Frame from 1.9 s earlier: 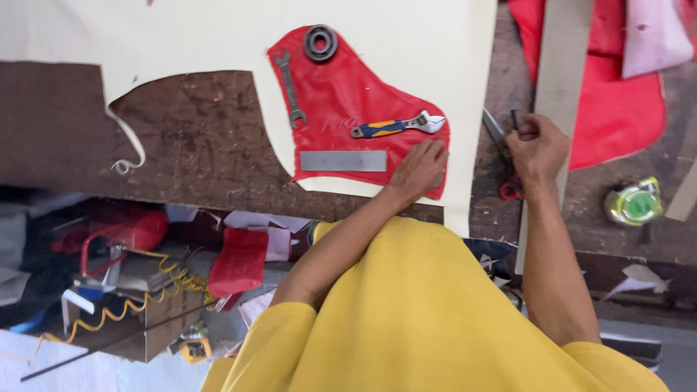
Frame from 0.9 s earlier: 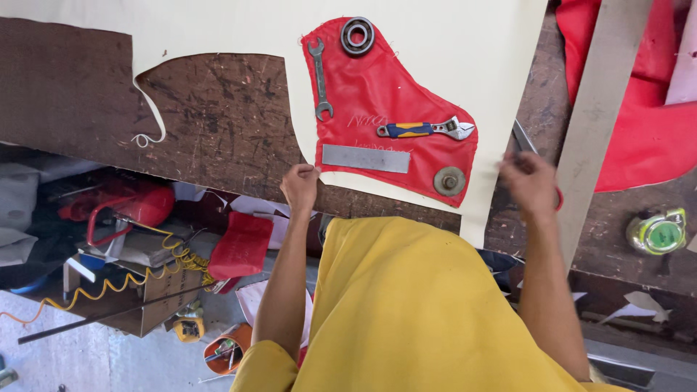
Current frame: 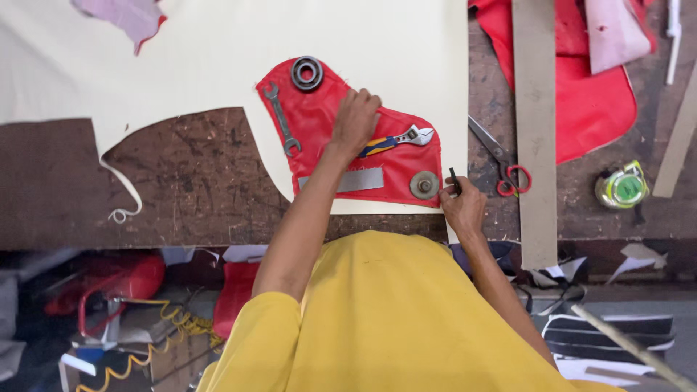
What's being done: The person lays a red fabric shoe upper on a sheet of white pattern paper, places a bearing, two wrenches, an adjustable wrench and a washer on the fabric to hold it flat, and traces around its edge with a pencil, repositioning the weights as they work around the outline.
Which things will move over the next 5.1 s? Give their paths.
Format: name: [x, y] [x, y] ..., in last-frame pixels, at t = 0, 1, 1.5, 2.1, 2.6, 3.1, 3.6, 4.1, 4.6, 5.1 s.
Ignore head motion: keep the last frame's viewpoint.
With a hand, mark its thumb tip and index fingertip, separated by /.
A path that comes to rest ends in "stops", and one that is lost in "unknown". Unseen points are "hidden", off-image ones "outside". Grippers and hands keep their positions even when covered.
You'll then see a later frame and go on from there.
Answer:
black pencil: [455, 183] [451, 195] [450, 196] [456, 193] stops
red fabric shoe upper: [330, 125] [333, 131] [333, 130] [337, 129] stops
left hand: [378, 114]/[380, 105] [430, 124]/[429, 118] [431, 121]/[431, 116] [255, 75]/[251, 66] [260, 83]/[253, 84] [262, 110]/[252, 101] [267, 77]/[262, 71] [293, 56]/[292, 55] [292, 54]/[289, 56] [292, 49]/[288, 52]
right hand: [442, 189]/[449, 179] [437, 191]/[444, 195] stops

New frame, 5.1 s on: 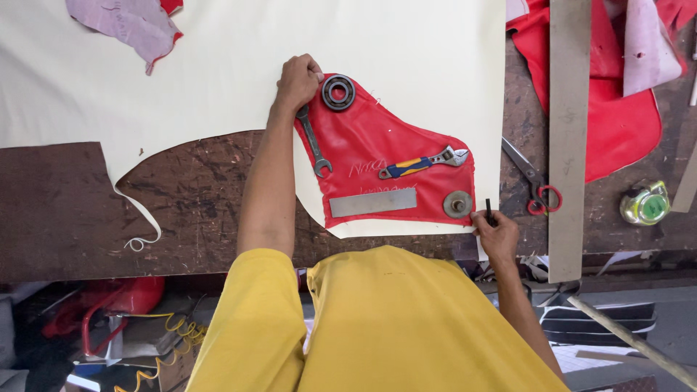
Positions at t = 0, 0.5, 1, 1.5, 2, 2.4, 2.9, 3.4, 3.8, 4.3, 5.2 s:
black pencil: [489, 213] [489, 214] [505, 219] [549, 232] [532, 244] [548, 231] [535, 178] [525, 166] stops
left hand: [324, 70]/[320, 73] [324, 70]/[319, 72] [417, 157]/[418, 148] [452, 175]/[464, 162] [455, 189]/[462, 174] [464, 204]/[466, 191] [468, 206]/[467, 179] stops
right hand: [473, 211]/[474, 213] [471, 211]/[472, 213] [486, 215]/[483, 214] [536, 224]/[520, 220] [555, 226]/[528, 223] [538, 220]/[534, 218] [514, 168]/[518, 164] [506, 159]/[504, 157] [505, 159]/[503, 156] [505, 160]/[503, 159] [504, 166]/[503, 167]

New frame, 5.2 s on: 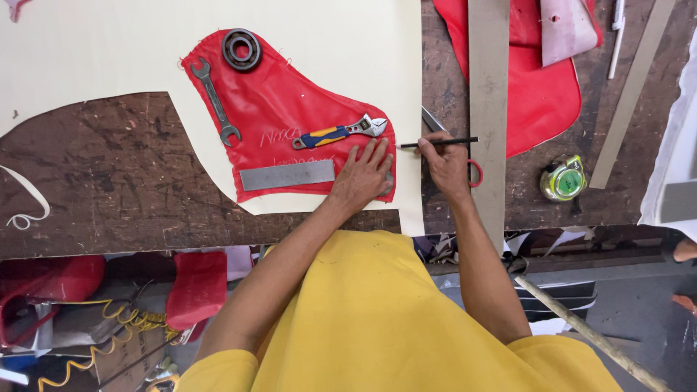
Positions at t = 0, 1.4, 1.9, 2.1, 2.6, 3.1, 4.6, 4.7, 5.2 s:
black pencil: [439, 143] [437, 166] [435, 177] [434, 181] [434, 188] [433, 191] [439, 196] [431, 192] [427, 190]
left hand: [389, 183]/[388, 155] [387, 192]/[388, 155] [388, 192]/[389, 156] [388, 192]/[388, 155] [386, 196]/[388, 155] [387, 199]/[389, 156] [261, 222]/[253, 206] [257, 223]/[248, 207] [281, 203]/[270, 187]
right hand: [420, 139]/[421, 140] [420, 164]/[420, 166] [420, 177]/[420, 179] [419, 181]/[418, 183] [417, 189]/[418, 190] [417, 190]/[417, 193] [421, 194]/[419, 187] [413, 189]/[412, 182] [401, 184]/[402, 177]

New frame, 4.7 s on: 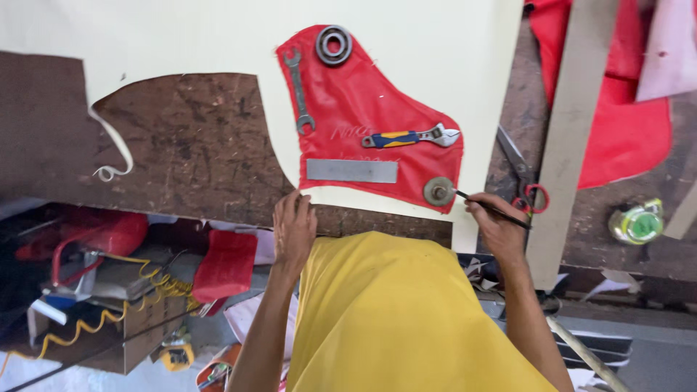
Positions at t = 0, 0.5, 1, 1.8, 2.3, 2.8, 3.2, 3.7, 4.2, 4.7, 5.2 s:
black pencil: [493, 211] [490, 209] [512, 198] [456, 63] [446, 62] [453, 67] [457, 69] [465, 73] [475, 80] [483, 86] [495, 94]
left hand: [313, 212]/[308, 196] [339, 196]/[332, 180] [418, 147]/[406, 105] [424, 143]/[409, 97] [426, 145]/[410, 98] [424, 145]/[411, 98] [423, 147]/[421, 103] stops
right hand: [474, 205]/[474, 198] [464, 198]/[465, 191] [490, 189]/[491, 180] [427, 77]/[428, 71] [417, 79]/[418, 73] [426, 85]/[428, 80] [430, 87]/[431, 81] [439, 91]/[439, 86] [449, 99]/[448, 92] [456, 106]/[456, 98] [465, 111]/[466, 104]

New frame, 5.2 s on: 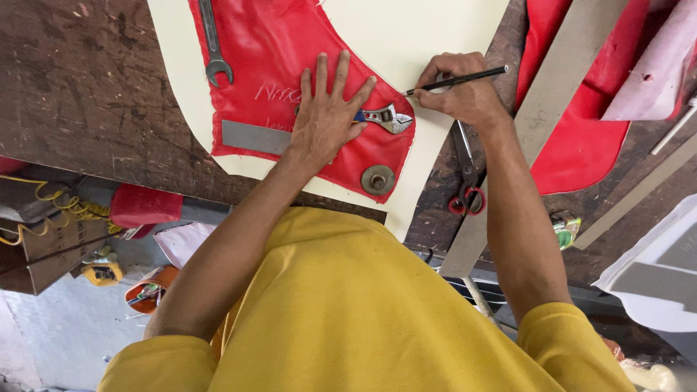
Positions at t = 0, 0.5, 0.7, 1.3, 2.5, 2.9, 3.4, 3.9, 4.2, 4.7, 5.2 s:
black pencil: [457, 81] [464, 91] [466, 97] [467, 119] [419, 16] outside outside outside outside outside [414, 3]
left hand: [366, 128]/[374, 77] [365, 129]/[373, 79] [364, 129]/[372, 78] [364, 130]/[371, 80] [327, 44]/[319, 20] [331, 43]/[323, 16] stops
right hand: [420, 94]/[423, 86] [427, 102]/[431, 94] [429, 109]/[433, 100] [432, 128]/[436, 121] [376, 18]/[383, 6] outside outside outside outside [356, 12]/[357, 7] [380, 25]/[379, 19]

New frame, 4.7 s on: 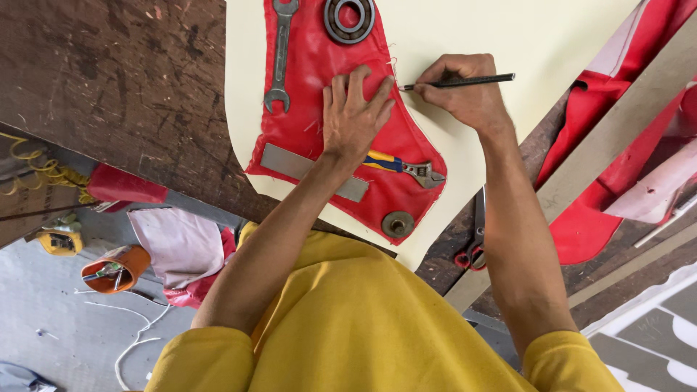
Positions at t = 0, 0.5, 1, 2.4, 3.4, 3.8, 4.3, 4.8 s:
black pencil: [457, 83] [471, 91] [454, 30] [460, 26] [454, 18] [484, 93] [425, 176] [359, 106]
left hand: [387, 103]/[388, 78] [389, 100]/[388, 77] [391, 101]/[378, 47] [392, 102]/[381, 48] [393, 102]/[381, 48] [388, 97]/[376, 46] [298, 106]/[292, 73] [301, 40]/outside
right hand: [419, 85]/[421, 81] [435, 99]/[437, 94] [416, 26]/[421, 19] [419, 26]/[423, 24] [414, 28]/[417, 24] [455, 80]/[459, 75] [408, 161]/[409, 151] [356, 81]/[361, 76]

